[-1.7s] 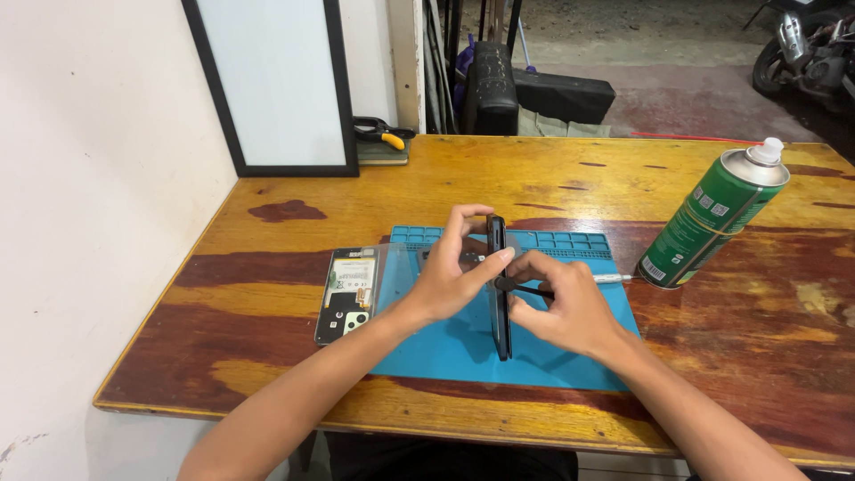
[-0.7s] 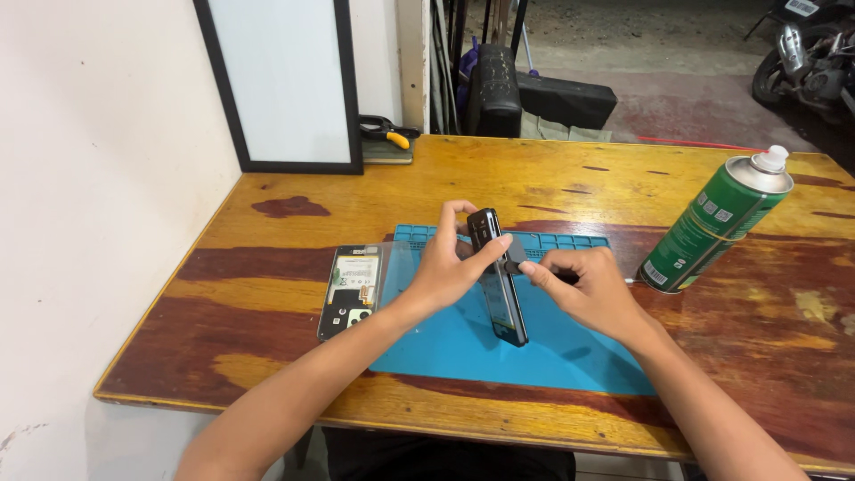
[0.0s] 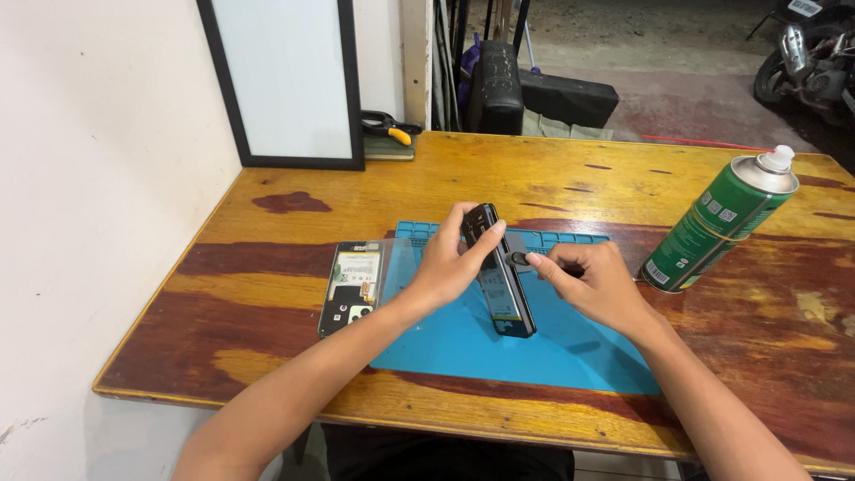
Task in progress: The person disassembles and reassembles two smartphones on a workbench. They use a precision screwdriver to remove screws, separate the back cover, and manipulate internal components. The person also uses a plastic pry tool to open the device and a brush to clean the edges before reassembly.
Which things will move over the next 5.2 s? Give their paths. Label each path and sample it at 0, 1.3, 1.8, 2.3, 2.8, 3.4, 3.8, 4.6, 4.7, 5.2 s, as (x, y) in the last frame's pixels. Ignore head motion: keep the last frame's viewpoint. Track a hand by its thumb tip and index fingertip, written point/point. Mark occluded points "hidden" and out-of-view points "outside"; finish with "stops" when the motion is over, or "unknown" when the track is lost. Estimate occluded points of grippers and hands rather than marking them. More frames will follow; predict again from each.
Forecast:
black smartphone with open back: (498, 273) (508, 287) (513, 289) (508, 285) (504, 281) (505, 284) (498, 288) (491, 277) (493, 280) (486, 281)
small black cleaning brush: (554, 266) (562, 268) (573, 254) (563, 261) (555, 268) (561, 263) (551, 271) (555, 307) (552, 293) (546, 329)
left hand: (501, 229)/(491, 218) (536, 312)/(516, 211) (545, 312)/(521, 214) (540, 302)/(512, 210) (532, 292)/(499, 205) (534, 314)/(507, 214) (497, 242)/(496, 222) (481, 220)/(480, 224) (486, 224)/(483, 226) (494, 231)/(480, 219)
right hand: (533, 260)/(548, 286) (541, 262)/(551, 267) (558, 243)/(565, 246) (545, 255)/(554, 269) (534, 264)/(552, 296) (541, 259)/(552, 267) (527, 269)/(547, 286) (530, 317)/(569, 328) (527, 297)/(561, 310) (526, 340)/(568, 348)

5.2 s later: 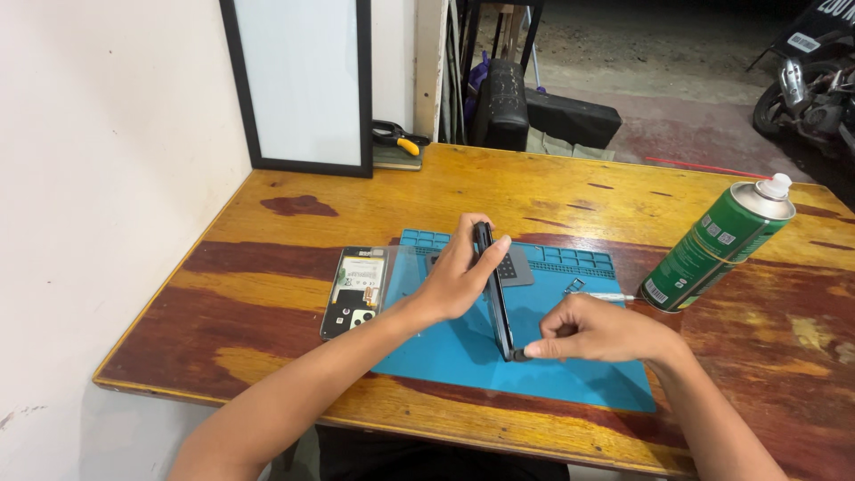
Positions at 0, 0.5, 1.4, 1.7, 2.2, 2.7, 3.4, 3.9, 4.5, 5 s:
black smartphone with open back: (494, 291) (483, 282) (486, 285) (486, 286) (478, 285) (472, 285) (494, 262) (492, 277) stops
small black cleaning brush: (550, 342) (546, 317) (551, 327) (547, 332) (548, 330) (543, 328) (561, 298) (542, 316) (547, 307) (542, 312)
left hand: (505, 242)/(491, 231) (482, 223)/(479, 233) (481, 226)/(475, 242) (482, 226)/(476, 241) (491, 236)/(488, 228) (479, 217)/(503, 215) (471, 210)/(473, 204) (484, 222)/(484, 231) (506, 244)/(484, 216) (518, 259)/(472, 214)
right hand: (531, 352)/(571, 362) (518, 325)/(561, 335) (522, 343)/(557, 343) (522, 348)/(567, 347) (521, 345)/(556, 344) (525, 352)/(549, 340) (538, 302)/(562, 307) (525, 324)/(543, 323) (537, 321)/(549, 325) (530, 331)/(541, 331)

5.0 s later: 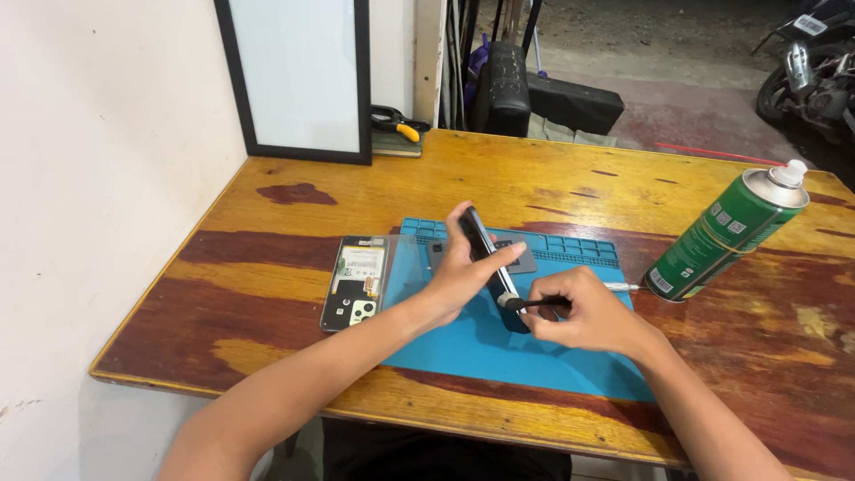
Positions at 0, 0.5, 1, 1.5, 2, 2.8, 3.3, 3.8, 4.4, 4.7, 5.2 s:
black smartphone with open back: (493, 270) (496, 268) (503, 293) (490, 297) (493, 293) (494, 296) (497, 297) (500, 300) (503, 304) stops
small black cleaning brush: (542, 303) (558, 306) (552, 316) (544, 322) (540, 307) (532, 290) (532, 293) (539, 283) (549, 284) (548, 281) (553, 258)
left hand: (518, 249)/(470, 204) (519, 252)/(469, 200) (511, 253)/(508, 213) (502, 234)/(508, 227) (497, 235)/(504, 228) (503, 241)/(504, 227) (505, 242)/(507, 227) (509, 247)/(511, 229) (514, 265)/(519, 235) (524, 273)/(528, 238) (522, 265)/(521, 250)
right hand: (530, 323)/(541, 322) (532, 314)/(574, 326) (527, 330)/(570, 328) (516, 338)/(563, 331) (514, 314)/(546, 315) (519, 300)/(523, 310) (521, 303)/(532, 311) (527, 289)/(525, 306) (526, 282)/(521, 298) (526, 282)/(536, 296) (559, 250)/(559, 262)

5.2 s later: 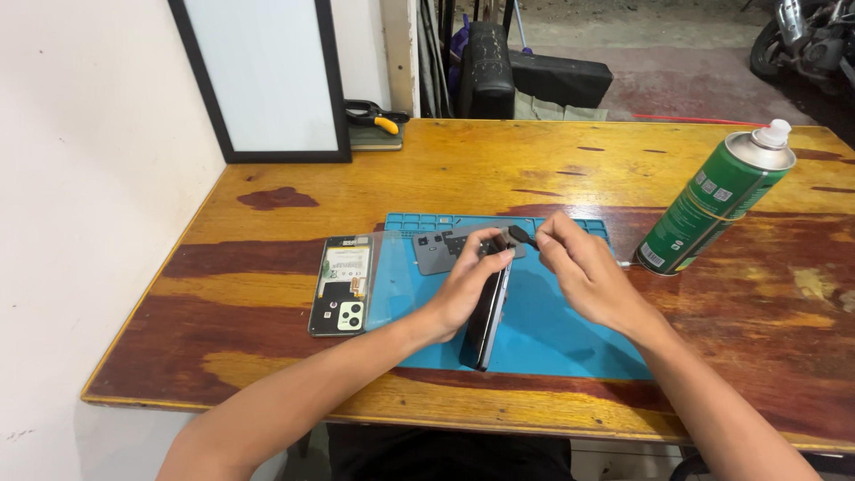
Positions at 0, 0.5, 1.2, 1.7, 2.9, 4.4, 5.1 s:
black smartphone with open back: (488, 301) (485, 303) (487, 305) (483, 296) (473, 276) (455, 322) (485, 337)
small black cleaning brush: (536, 244) (540, 242) (545, 244) (542, 258) (534, 285) (516, 334) (553, 307)
left hand: (506, 254)/(505, 238) (513, 259)/(506, 244) (514, 260)/(512, 238) (482, 237)/(503, 233) (492, 235)/(477, 215) (420, 359)/(461, 290) (513, 379)/(484, 303)
right hand: (541, 236)/(543, 248) (538, 242)/(542, 242) (543, 245)/(541, 243) (531, 257)/(534, 257) (527, 288)/(533, 291) (499, 353)/(525, 342) (543, 311)/(572, 303)

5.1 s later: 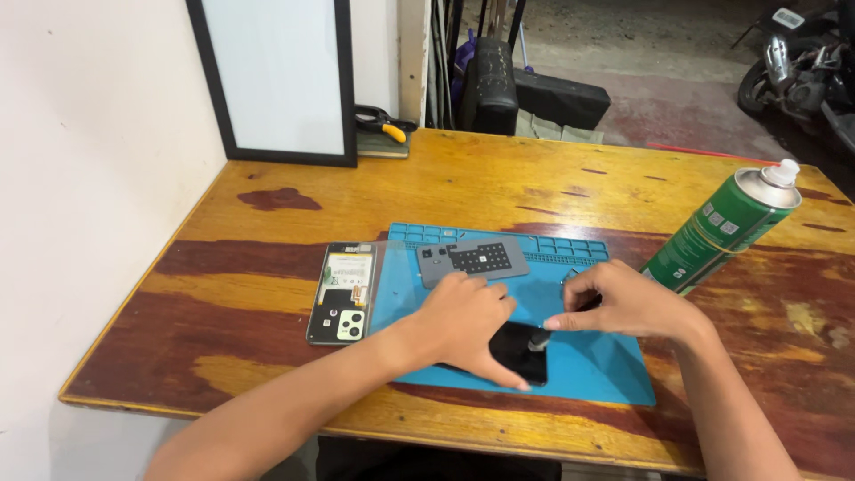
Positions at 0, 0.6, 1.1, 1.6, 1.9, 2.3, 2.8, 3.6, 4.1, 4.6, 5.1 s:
black smartphone with open back: (492, 351) (491, 346) (491, 346) (492, 346) (507, 313) (511, 310) (501, 317) (508, 328) stops
small black cleaning brush: (561, 325) (517, 357) (517, 348) (520, 328) (558, 315) (539, 333) (547, 339) (577, 245) hidden hidden hidden
dark phone back cover: (472, 261) (472, 261) (472, 261) (472, 261) (472, 261) (472, 261) (481, 257) (499, 239) (537, 266) (532, 287) (506, 308)
left hand: (519, 396)/(492, 316) (443, 248)/(422, 240) (447, 324)/(438, 289) (452, 385)/(453, 312) (476, 330)/(466, 298) (467, 336)/(474, 315) (468, 265)/(458, 235) (462, 235)/(457, 228) (504, 271)/(501, 269) (513, 313)/(507, 296) (473, 346)/(477, 279)
right hand: (551, 329)/(580, 322) (506, 374)/(534, 352) (499, 361)/(526, 342) (527, 385)/(528, 317) (529, 335)/(555, 306) (541, 347)/(554, 317) (531, 361)/(545, 325) (579, 254)/(583, 238) (581, 288)/(563, 245) (543, 328)/(531, 265) (514, 356)/(521, 284)

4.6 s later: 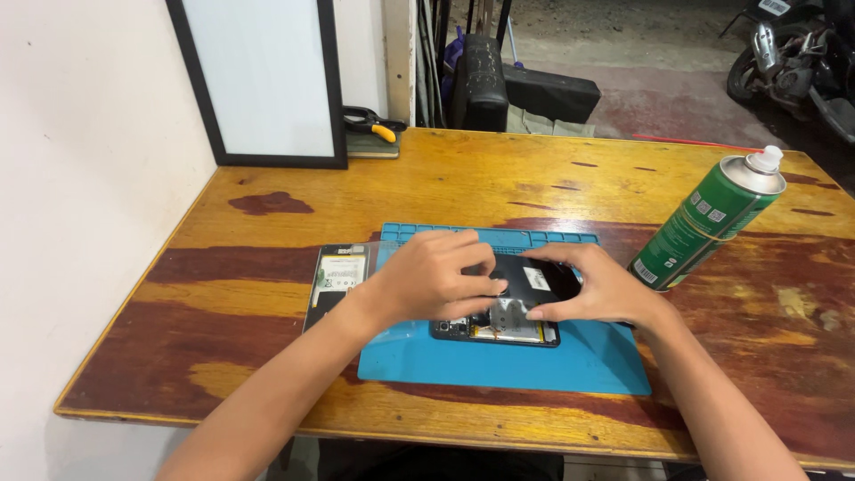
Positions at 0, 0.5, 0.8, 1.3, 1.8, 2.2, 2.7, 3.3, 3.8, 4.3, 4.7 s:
dark phone back cover: (518, 281) (495, 303) stops
left hand: (501, 307)/(495, 290) (464, 342)/(467, 275) (458, 345)/(461, 283) (456, 349)/(460, 286) (453, 352)/(457, 289) (454, 352)/(461, 280) (455, 352)/(466, 279) (453, 341)/(485, 280) (454, 342)/(488, 285) (486, 307)/(478, 294) (487, 306)/(480, 292)
right hand: (533, 321)/(521, 259) (506, 350)/(511, 279) (511, 357)/(507, 284) (527, 368)/(514, 288) (520, 356)/(513, 289) (517, 357)/(517, 288) (515, 360)/(513, 286) (513, 354)/(513, 294) (506, 317)/(518, 297) (505, 320)/(524, 293) (501, 341)/(513, 287)

